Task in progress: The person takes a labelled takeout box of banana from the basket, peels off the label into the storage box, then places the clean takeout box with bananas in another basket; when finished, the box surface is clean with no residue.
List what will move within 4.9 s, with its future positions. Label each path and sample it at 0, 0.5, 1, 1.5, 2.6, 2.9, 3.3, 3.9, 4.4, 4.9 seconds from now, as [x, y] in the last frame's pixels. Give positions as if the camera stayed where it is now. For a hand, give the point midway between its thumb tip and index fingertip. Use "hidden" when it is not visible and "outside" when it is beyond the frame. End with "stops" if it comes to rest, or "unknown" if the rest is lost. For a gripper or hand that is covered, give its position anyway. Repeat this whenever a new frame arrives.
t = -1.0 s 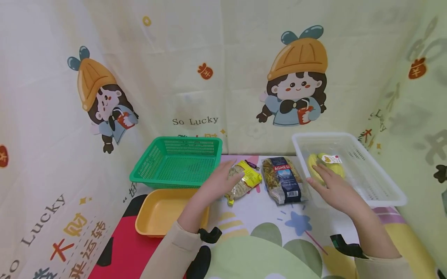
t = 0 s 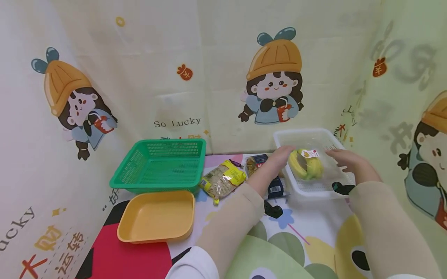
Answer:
clear plastic box of bananas: [308, 163] [308, 163] [308, 163] [313, 161] [296, 150] [284, 155] [269, 163] [257, 182] [257, 189] [254, 193]
small white banana label: [309, 153] [309, 153] [309, 153] [315, 152] [300, 140] [288, 146] [271, 154] [258, 174] [256, 183] [253, 187]
left hand: [298, 148] [303, 150] [304, 152] [307, 158] [275, 150] [262, 153] [244, 160] [230, 169] [229, 173] [213, 173]
right hand: [333, 152] [335, 160] [337, 157] [335, 154] [324, 146] [311, 154] [298, 160] [290, 152] [278, 160] [284, 170]

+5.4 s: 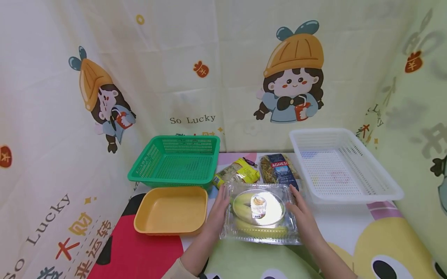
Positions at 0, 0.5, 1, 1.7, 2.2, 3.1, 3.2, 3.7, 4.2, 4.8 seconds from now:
left hand: [225, 190] [224, 195] [225, 194] [226, 192] [226, 193] [226, 193] [226, 193] [226, 193] [213, 195] [131, 185]
right hand: [290, 194] [284, 199] [285, 197] [282, 192] [261, 215] [260, 214] [260, 214] [263, 209] [264, 209] [264, 213]

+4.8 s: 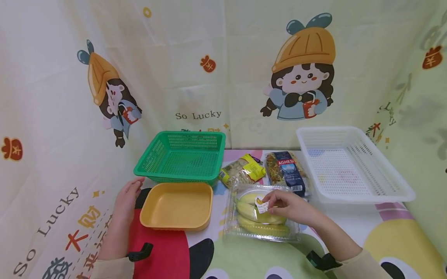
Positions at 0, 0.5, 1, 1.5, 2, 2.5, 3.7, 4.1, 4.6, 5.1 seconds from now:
small white banana label: [262, 205] [266, 206] [267, 205] [267, 202] [258, 192] [231, 183] [180, 191] [178, 196] [176, 202] [181, 205]
orange plastic tray: [177, 206] [177, 206] [176, 206] [184, 206] stops
left hand: [138, 180] [143, 189] [151, 192] [158, 191] stops
right hand: [270, 212] [269, 208] [268, 207] [268, 205] [259, 194] [232, 184] [180, 191] [177, 196] [176, 203] [176, 205]

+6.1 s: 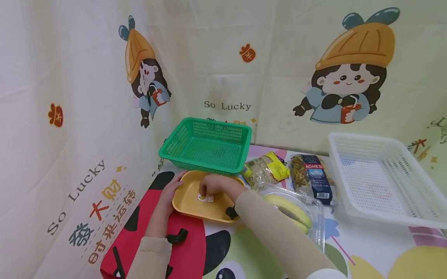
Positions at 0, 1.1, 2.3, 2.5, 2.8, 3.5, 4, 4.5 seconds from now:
clear plastic box of bananas: [289, 214] [289, 214] [289, 214] [297, 222] [297, 223] [296, 204] [276, 170] [248, 151]
left hand: [184, 176] [184, 174] [261, 187] [263, 188] [265, 189] [262, 173] [240, 147] [215, 135]
right hand: [205, 197] [239, 184] [326, 208] [325, 213] [324, 215] [322, 194] [300, 158] [276, 144]

